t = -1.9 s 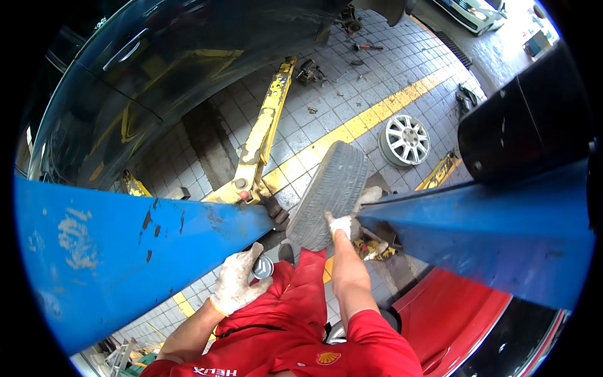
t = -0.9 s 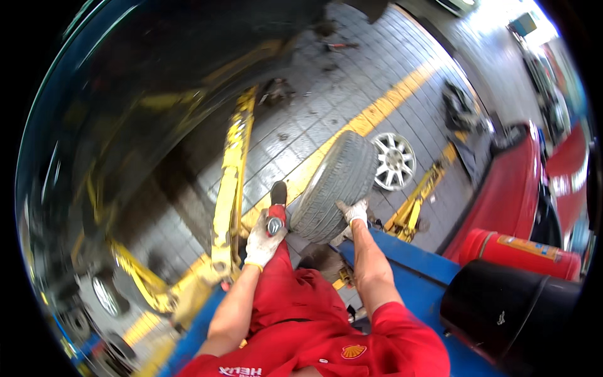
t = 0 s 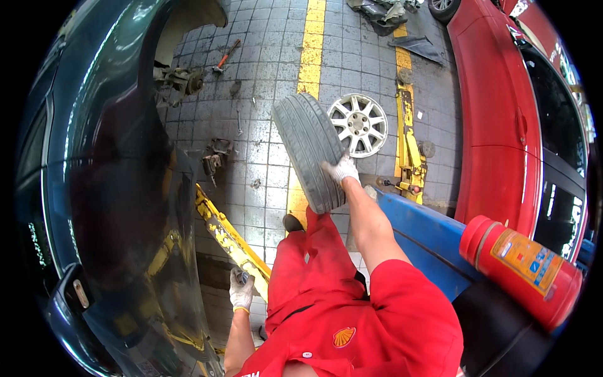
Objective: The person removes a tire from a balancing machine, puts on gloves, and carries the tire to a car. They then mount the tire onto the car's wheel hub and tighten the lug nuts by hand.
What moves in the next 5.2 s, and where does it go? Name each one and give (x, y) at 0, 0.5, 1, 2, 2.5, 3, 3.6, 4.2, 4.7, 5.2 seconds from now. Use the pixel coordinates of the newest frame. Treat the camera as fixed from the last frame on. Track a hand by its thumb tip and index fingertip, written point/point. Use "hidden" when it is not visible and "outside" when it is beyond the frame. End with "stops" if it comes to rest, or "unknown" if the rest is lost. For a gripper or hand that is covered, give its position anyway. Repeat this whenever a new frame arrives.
worn car wheel with grooved grey tire: (309, 151) (297, 108) (298, 63) outside outside outside outside outside outside outside
round chrome wheel center cap: (243, 277) (231, 223) (214, 152) (218, 37) outside outside outside outside outside outside
left hand: (251, 276)/(237, 268) (242, 223)/(224, 213) (223, 150)/(205, 146) (224, 35)/(213, 34) outside outside outside outside outside outside
right hand: (323, 165)/(349, 152) (313, 150)/(338, 140) (306, 65)/(330, 67) outside/(327, 2) outside outside outside outside outside outside

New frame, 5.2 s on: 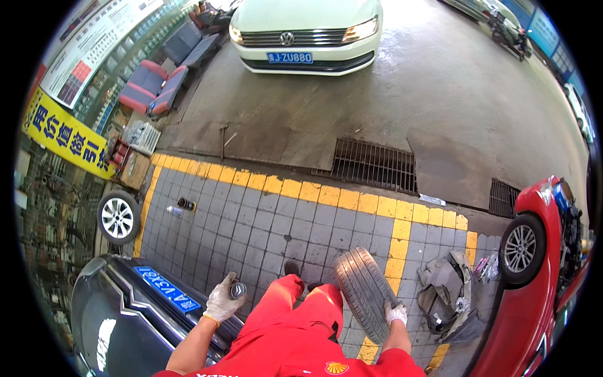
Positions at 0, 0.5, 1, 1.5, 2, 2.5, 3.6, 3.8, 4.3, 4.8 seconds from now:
worn car wheel with grooved grey tire: (367, 294) (365, 299) (355, 300) (356, 287) (363, 239) hidden hidden hidden hidden hidden
round chrome wheel center cap: (238, 290) (223, 252) (222, 216) (180, 190) (159, 203) (120, 153) (93, 179) (94, 181) (87, 201) (97, 209)
left hand: (246, 298)/(232, 276) (229, 262)/(222, 240) (226, 224)/(222, 201) (187, 194)/(181, 178) (162, 201)/(154, 196) (114, 156)/(122, 150) (90, 181)/(93, 180) (91, 184)/(93, 182) (85, 199)/(89, 201) (95, 212)/(98, 213)
right hand: (387, 302)/(405, 302) (374, 310)/(385, 319) (361, 302)/(362, 320) (364, 268)/(365, 284) (284, 200)/(300, 202) (264, 163)/(275, 170) (167, 141)/(175, 140) (155, 143)/(162, 141) (124, 159)/(130, 157) (110, 181)/(114, 180)

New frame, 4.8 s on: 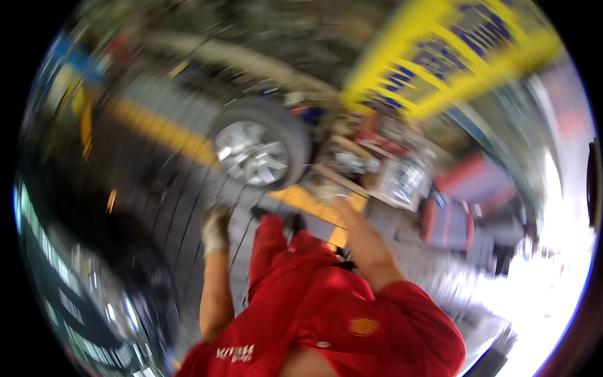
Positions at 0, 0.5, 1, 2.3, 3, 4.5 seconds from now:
round chrome wheel center cap: (224, 200) (228, 178) (252, 162) (253, 157) stops
left hand: (211, 213)/(215, 208) (234, 174)/(226, 176) (257, 156)/(249, 161) (256, 154)/(249, 156) (254, 156)/(250, 156) (252, 159)/(253, 158)
right hand: (305, 186)/(310, 182) (279, 120)/(287, 109) (253, 111)/(258, 97) (252, 107)/(257, 97) stops

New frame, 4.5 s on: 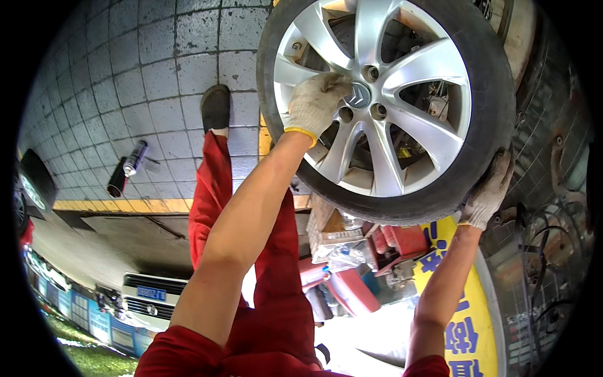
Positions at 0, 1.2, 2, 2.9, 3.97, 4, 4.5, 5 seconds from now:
round chrome wheel center cap: (357, 95) (364, 101) (360, 104) (349, 105) (351, 94) stops
car wheel with silver alloy rim and black tire: (376, 97) (374, 85) (373, 87) (389, 96) (397, 105) (397, 105) (399, 107) (400, 115)
left hand: (349, 89)/(347, 81) (350, 106)/(353, 100) (348, 107)/(344, 85) (340, 108)/(342, 82) (351, 108)/(348, 74) (351, 108)/(348, 74) (360, 110)/(353, 75) (355, 108)/(353, 73)
right hand: (505, 153)/(509, 143) (474, 187)/(514, 170) (481, 194)/(515, 179) (482, 183)/(510, 172) (483, 173)/(511, 165) (483, 173)/(511, 165) (486, 169)/(512, 162) (497, 167)/(511, 157)

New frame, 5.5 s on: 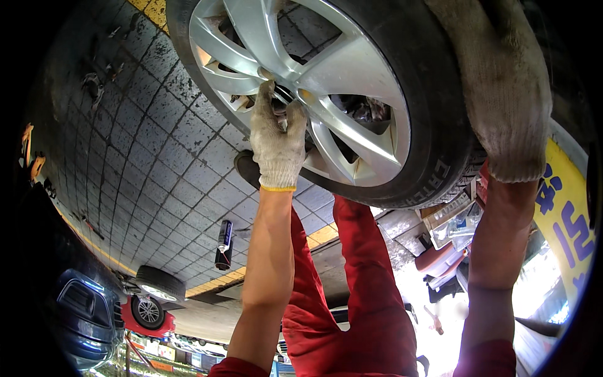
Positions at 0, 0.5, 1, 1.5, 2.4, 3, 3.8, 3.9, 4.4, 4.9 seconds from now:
car wheel with silver alloy rim and black tire: (316, 81) (316, 80) (307, 87) (313, 80) (313, 83) (308, 83) (303, 83) stops
left hand: (298, 106)/(267, 83) (298, 104)/(268, 84) (298, 102)/(270, 85) (295, 98)/(268, 81) (298, 96)/(271, 80) (299, 95)/(270, 81) (301, 98)/(272, 83) (301, 99)/(275, 85) (287, 86)/(276, 90) (286, 87)/(280, 88)

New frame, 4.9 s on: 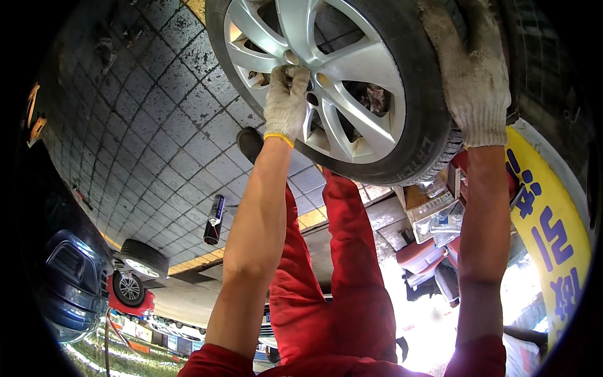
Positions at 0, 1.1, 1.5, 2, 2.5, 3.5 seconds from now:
round chrome wheel center cap: hidden (307, 79) (308, 78) (299, 82) (258, 102) hidden
car wheel with silver alloy rim and black tire: (330, 70) (319, 70) (318, 68) (321, 70) (296, 98) (188, 151)
left hand: (304, 72)/(296, 73) (285, 87)/(285, 84) (316, 98)/(288, 75) (294, 122)/(276, 105) (277, 178)/(250, 137) (115, 226)/(125, 200)
right hand: (433, 16)/outside (440, 14)/outside (443, 10)/outside (479, 2)/outside (422, 58)/(445, 64) (214, 273)/(219, 211)

